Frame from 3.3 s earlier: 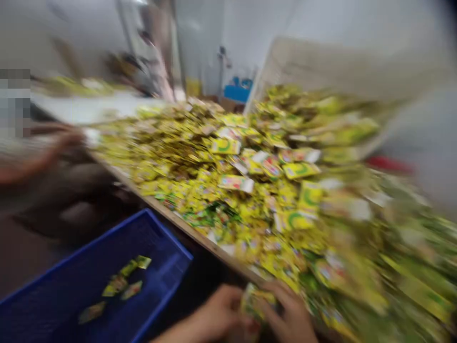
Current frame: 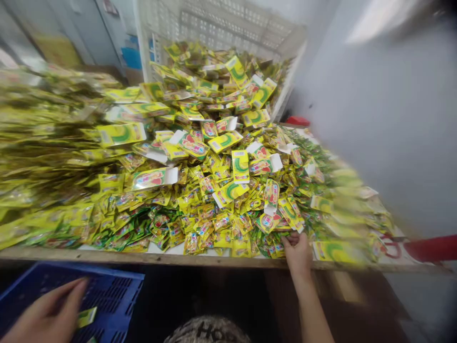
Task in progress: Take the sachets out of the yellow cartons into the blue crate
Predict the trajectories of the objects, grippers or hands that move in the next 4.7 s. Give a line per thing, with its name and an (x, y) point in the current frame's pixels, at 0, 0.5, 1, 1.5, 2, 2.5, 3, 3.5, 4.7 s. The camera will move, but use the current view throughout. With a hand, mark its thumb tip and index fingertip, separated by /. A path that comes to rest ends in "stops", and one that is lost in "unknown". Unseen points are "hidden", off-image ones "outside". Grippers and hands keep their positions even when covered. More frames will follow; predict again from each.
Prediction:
yellow carton: (230, 192) (230, 192) (230, 192) (230, 192) (236, 188) (205, 294) (207, 320) (197, 328) (199, 321)
green sachet: hidden (302, 241) (248, 242) (222, 246) (252, 246) (230, 254) (219, 295) hidden hidden
right hand: (285, 236)/(291, 236) (302, 246)/(308, 248) (260, 243)/(262, 241) (227, 247)/(225, 239) (256, 246)/(253, 246) (233, 257)/(231, 244) (219, 306)/(219, 305) (217, 291)/(214, 290) (204, 295)/(205, 293)

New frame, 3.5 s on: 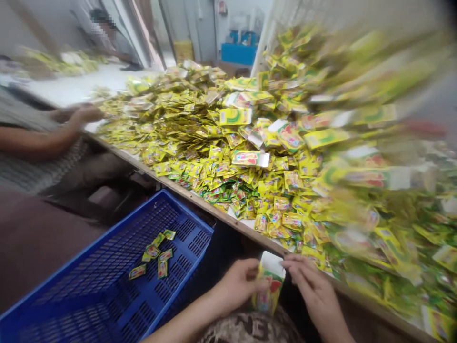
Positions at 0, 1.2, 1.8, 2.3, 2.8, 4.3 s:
yellow carton: (268, 286) (265, 283) (260, 281) hidden hidden hidden
yellow sachet: hidden hidden hidden hidden (253, 216) (293, 233)
left hand: (272, 280)/(274, 278) (268, 266)/(271, 262) (255, 266)/(257, 261) (225, 198)/(222, 200) (249, 207)/(245, 211) (273, 264)/(263, 259)
right hand: (285, 269)/(279, 266) (273, 265)/(270, 264) (273, 276)/(269, 264) (255, 210)/(246, 206) (254, 215)/(257, 213) (296, 235)/(295, 232)

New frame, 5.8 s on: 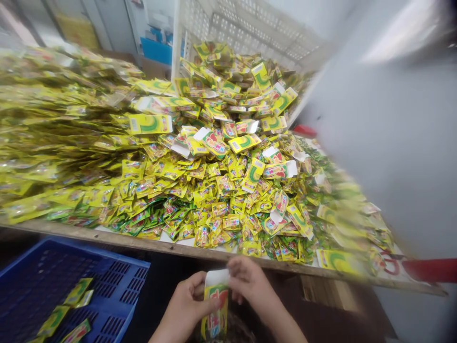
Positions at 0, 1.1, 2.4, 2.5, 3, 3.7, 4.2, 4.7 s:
left hand: (226, 299)/(223, 283) (214, 298)/(218, 286) (224, 292)/(226, 283) (222, 295)/(224, 285) (211, 290)/(213, 275) (237, 239)/(244, 238) (229, 229)/(220, 234) (233, 243)/(231, 237)
right hand: (232, 276)/(232, 265) (232, 299)/(229, 296) (227, 289)/(228, 284) (225, 293)/(226, 287) (238, 281)/(232, 275) (244, 245)/(251, 231) (248, 233)/(246, 227) (231, 244)/(236, 234)

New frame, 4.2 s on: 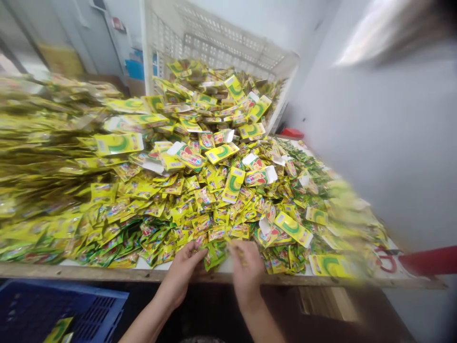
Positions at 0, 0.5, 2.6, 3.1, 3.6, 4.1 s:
yellow carton: (233, 185) (233, 185) (204, 303) (192, 335) outside outside
yellow sachet: hidden (217, 260) (220, 278) (205, 291) (204, 305) (196, 311)
left hand: (211, 248)/(203, 255) (216, 263)/(215, 257) (212, 295)/(214, 281) (197, 320)/(201, 320) (193, 334)/(198, 336) (192, 342)/(199, 327)
right hand: (233, 249)/(231, 243) (215, 265)/(221, 252) (212, 285)/(214, 278) (205, 299)/(203, 297) (203, 314)/(204, 321) (192, 322)/(194, 317)

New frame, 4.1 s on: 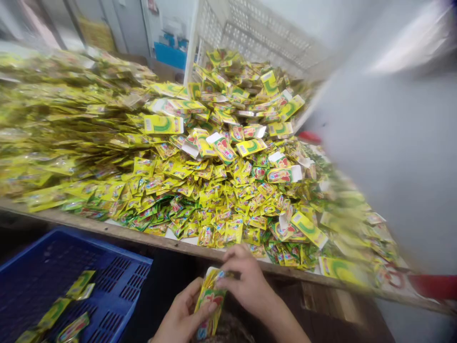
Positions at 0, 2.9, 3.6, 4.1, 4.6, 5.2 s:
yellow sachet: hidden hidden hidden (227, 241) (236, 250) (282, 259)
left hand: (215, 302)/(219, 293) (130, 246)/(128, 246) (182, 221)/(176, 223) (223, 229)/(219, 224) (231, 244)/(228, 230) (277, 243)/(289, 241)
right hand: (215, 287)/(217, 283) (227, 251)/(219, 251) (238, 229)/(237, 222) (238, 238)/(229, 233) (235, 251)/(240, 253) (285, 253)/(280, 254)

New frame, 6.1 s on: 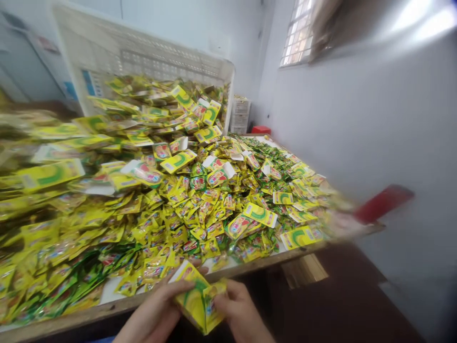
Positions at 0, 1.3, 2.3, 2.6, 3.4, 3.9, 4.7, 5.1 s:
yellow carton: (194, 294) (173, 342) outside outside outside hidden hidden hidden
left hand: (189, 284)/(198, 261) (178, 334)/(188, 311) (164, 322)/(173, 311) outside/(173, 324) outside/(165, 336) (105, 329)/(103, 321) (161, 268)/(155, 278) (161, 264)/(157, 268)
right hand: (220, 298)/(213, 290) (175, 317)/(173, 320) (167, 318)/(173, 319) (173, 336)/(176, 327) (176, 337)/(175, 325) (196, 268)/(183, 258) (197, 269)/(188, 265) (199, 252)/(198, 252)

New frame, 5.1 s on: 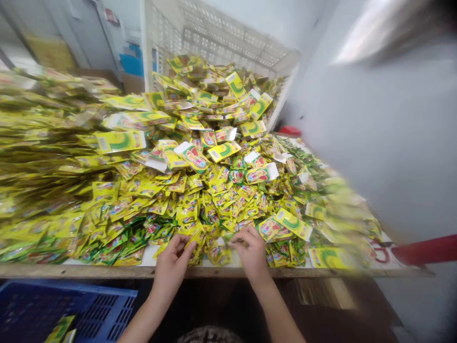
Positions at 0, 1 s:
left hand: (199, 243)/(192, 244) (271, 235)/(268, 212)
right hand: (231, 242)/(232, 242) (285, 259)/(281, 258)

